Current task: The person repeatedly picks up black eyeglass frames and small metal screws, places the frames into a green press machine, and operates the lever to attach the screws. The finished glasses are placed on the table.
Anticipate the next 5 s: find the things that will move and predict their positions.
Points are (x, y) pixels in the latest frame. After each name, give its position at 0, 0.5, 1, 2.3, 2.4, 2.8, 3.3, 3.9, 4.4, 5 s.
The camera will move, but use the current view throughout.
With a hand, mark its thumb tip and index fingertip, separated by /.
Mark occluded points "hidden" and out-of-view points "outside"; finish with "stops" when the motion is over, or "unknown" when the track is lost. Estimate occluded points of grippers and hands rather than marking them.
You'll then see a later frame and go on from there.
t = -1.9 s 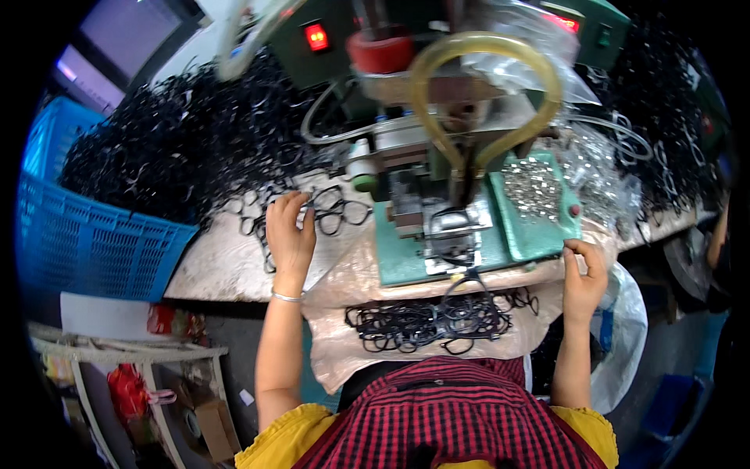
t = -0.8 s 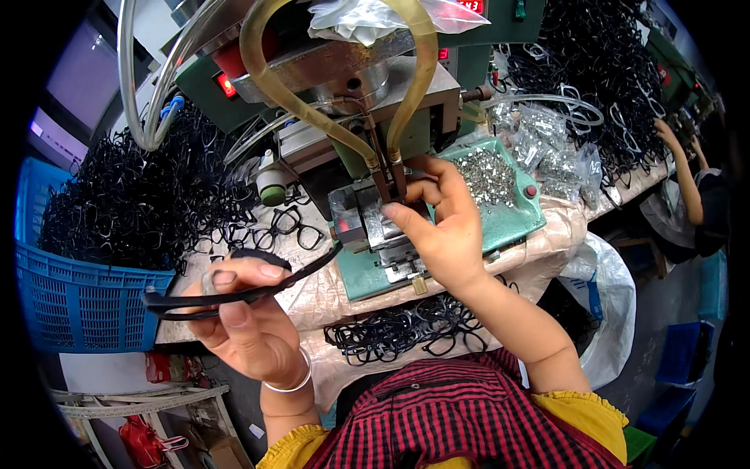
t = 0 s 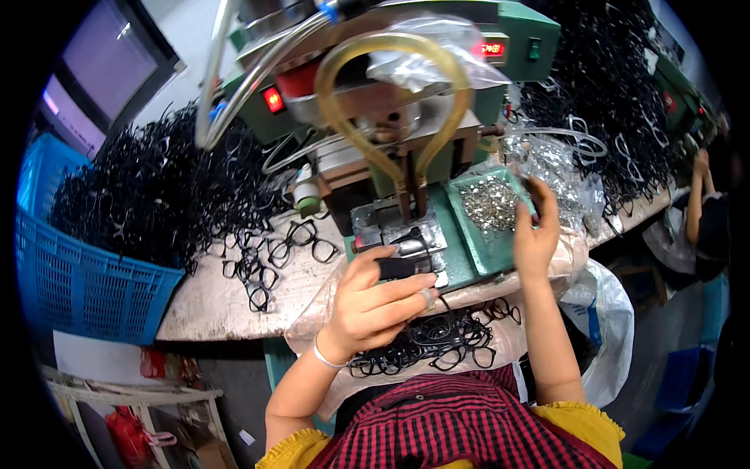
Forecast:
black eyeglass frame: hidden hidden hidden (262, 236) (341, 305) (422, 288) (437, 292) (437, 292) (437, 292) hidden
black eyeglass frame: hidden hidden hidden hidden hidden (277, 296) (277, 296) (291, 284) (301, 276) (255, 238)
left hand: (415, 308)/(422, 300) (345, 316)/(340, 309) (254, 239)/(259, 249) (249, 215)/(282, 215) (321, 262)/(351, 270) (433, 268)/(448, 276) (284, 293)/(289, 274) (260, 252)/(263, 258) (289, 260)/(300, 266) (271, 227)/(300, 225)
right hand: (513, 211)/(520, 183) (491, 217)/(495, 211) (509, 196)/(515, 187) (424, 242)/(436, 196) (436, 255)/(436, 200) (522, 227)/(530, 205) (507, 211)/(510, 207) (493, 202)/(514, 182) (492, 225)/(492, 217) (425, 236)/(438, 189)

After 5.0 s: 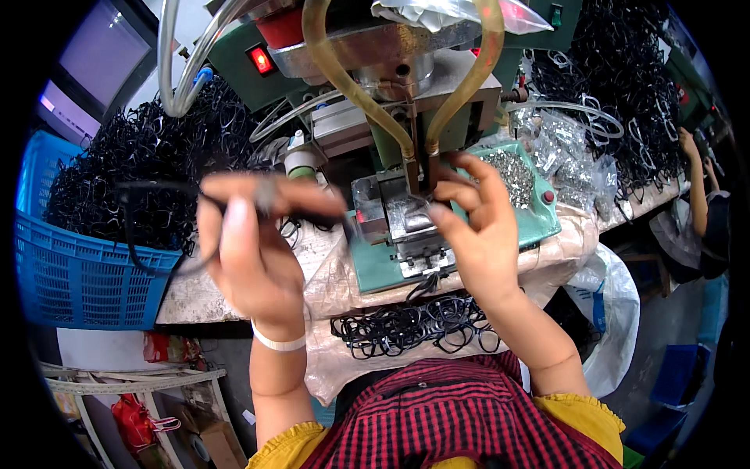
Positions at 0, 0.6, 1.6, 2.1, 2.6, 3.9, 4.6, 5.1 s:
black eyeglass frame: (223, 223) (427, 270) (429, 273) (429, 273) hidden hidden hidden hidden
black eyeglass frame: hidden hidden (271, 224) (291, 234) (384, 287) (429, 271) (429, 271) hidden
black eyeglass frame: hidden hidden hidden hidden hidden hidden (235, 254) (293, 273)
left hand: (250, 206)/(285, 203) (441, 250)/(456, 268) (277, 222)/(275, 211) (289, 238)/(291, 226) (396, 278)/(404, 266) (289, 249)/(288, 239) (232, 257)/(239, 233) (297, 286)/(297, 263)
right hand: (433, 212)/(447, 160) (502, 210)/(511, 196) (552, 231)/(551, 221) (440, 200)/(456, 163) (448, 211)/(455, 158) (500, 205)/(503, 201) (511, 193)/(516, 184) (514, 173)/(513, 166)

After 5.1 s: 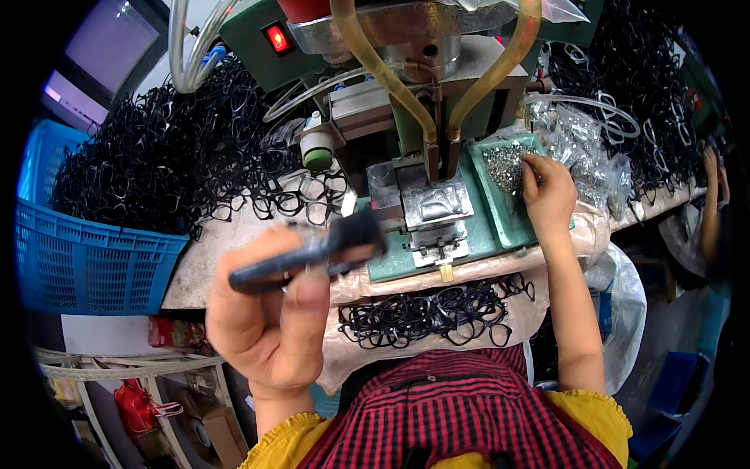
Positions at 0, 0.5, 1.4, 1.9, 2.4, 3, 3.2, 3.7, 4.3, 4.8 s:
black eyeglass frame: (305, 260) (248, 238) (437, 263) (440, 264) (440, 264) (440, 264) hidden hidden hidden hidden
black eyeglass frame: hidden hidden hidden hidden hidden (290, 217) (289, 276) (310, 182) (308, 213) (439, 261)
left hand: (309, 274)/(309, 249) (259, 246)/(259, 204) (438, 275)/(448, 265) (320, 271)/(319, 257) (328, 216)/(335, 203) (275, 206)/(277, 207) (283, 285)/(288, 260) (278, 186)/(275, 155) (304, 231)/(294, 200) (430, 282)/(446, 274)
right hand: (529, 167)/(528, 159) (436, 192)/(453, 155) (514, 152)/(520, 139) (494, 166)/(494, 163) (518, 175)/(520, 169) (483, 176)/(478, 166) (469, 177)/(468, 169) (442, 190)/(459, 142) (462, 195)/(453, 146) (529, 180)/(532, 179)

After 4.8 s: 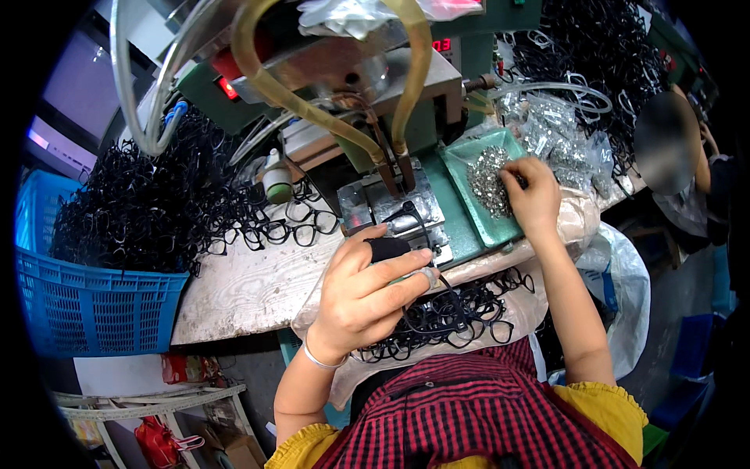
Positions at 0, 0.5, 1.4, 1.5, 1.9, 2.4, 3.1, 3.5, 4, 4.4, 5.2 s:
black eyeglass frame: hidden hidden hidden hidden hidden hidden hidden (241, 235) (320, 217) (388, 318) (420, 272)
left hand: (413, 291)/(426, 282) (297, 288)/(282, 274) (272, 228)/(264, 224) (270, 234)/(255, 227) (223, 280)/(246, 246) (234, 272)/(242, 245) (300, 264)/(299, 250) (233, 235)/(230, 221) (232, 197)/(257, 168) (403, 277)/(424, 281) (433, 389)/(445, 384)
right hand: (507, 177)/(510, 175) (543, 177)/(542, 171) (465, 207)/(469, 173) (439, 198)/(448, 157) (430, 199)/(441, 154) (474, 195)/(470, 187) (459, 234)/(470, 187) (414, 205)/(427, 166) (405, 204)/(418, 159) (523, 220)/(528, 203) (498, 185)/(500, 179)

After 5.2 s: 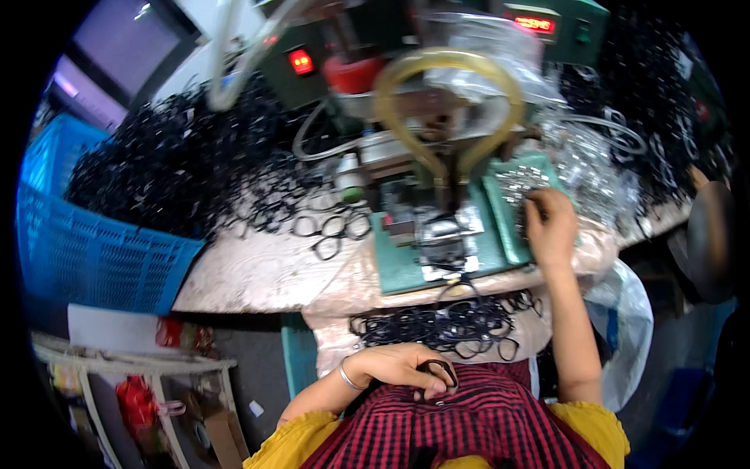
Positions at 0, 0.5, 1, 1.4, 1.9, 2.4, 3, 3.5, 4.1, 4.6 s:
black eyeglass frame: hidden hidden hidden (301, 245) (452, 270) (457, 276) (457, 276) (457, 276) hidden hidden
black eyeglass frame: hidden hidden hidden hidden hidden hidden (269, 224) (308, 223) (451, 267) (455, 275)
left hand: (438, 392)/(449, 389) (275, 207)/(270, 206) (301, 200)/(306, 205) (280, 267)/(277, 245) (451, 291)/(461, 282) (294, 203)/(293, 198) (264, 208)/(264, 209) (301, 216)/(305, 210) (449, 293)/(459, 285) (425, 318)/(426, 307)
right hand: (532, 205)/(535, 200) (541, 204)/(540, 197) (480, 202)/(487, 178) (458, 206)/(474, 170) (537, 208)/(540, 203) (542, 200)/(544, 188) (585, 260)/(587, 252) (469, 205)/(485, 172) (524, 207)/(528, 193) (525, 193)/(529, 185)

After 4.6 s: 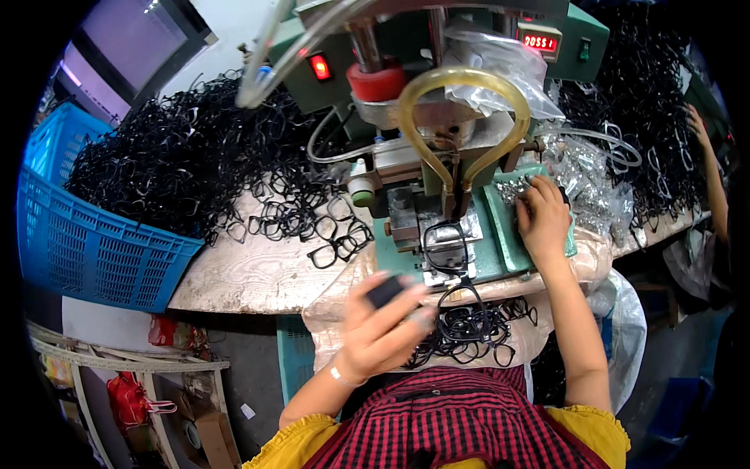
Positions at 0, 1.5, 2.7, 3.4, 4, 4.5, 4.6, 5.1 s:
black eyeglass frame: hidden (303, 217) (460, 279) (460, 279) hidden hidden hidden hidden
black eyeglass frame: hidden hidden hidden (279, 223) (296, 299) (464, 277) (465, 277) (455, 277)
left hand: (426, 321)/(427, 310) (287, 229)/(293, 215) (221, 253)/(218, 247) (272, 215)/(276, 217) (308, 301)/(329, 291) (456, 295)/(468, 284) (454, 296)/(464, 284) (294, 201)/(301, 191)
right hand: (523, 203)/(527, 195) (468, 212)/(488, 173) (557, 216)/(557, 209) (543, 246)/(546, 236) (462, 220)/(477, 182) (529, 219)/(533, 215) (521, 212)/(526, 208) (527, 204)/(528, 197)

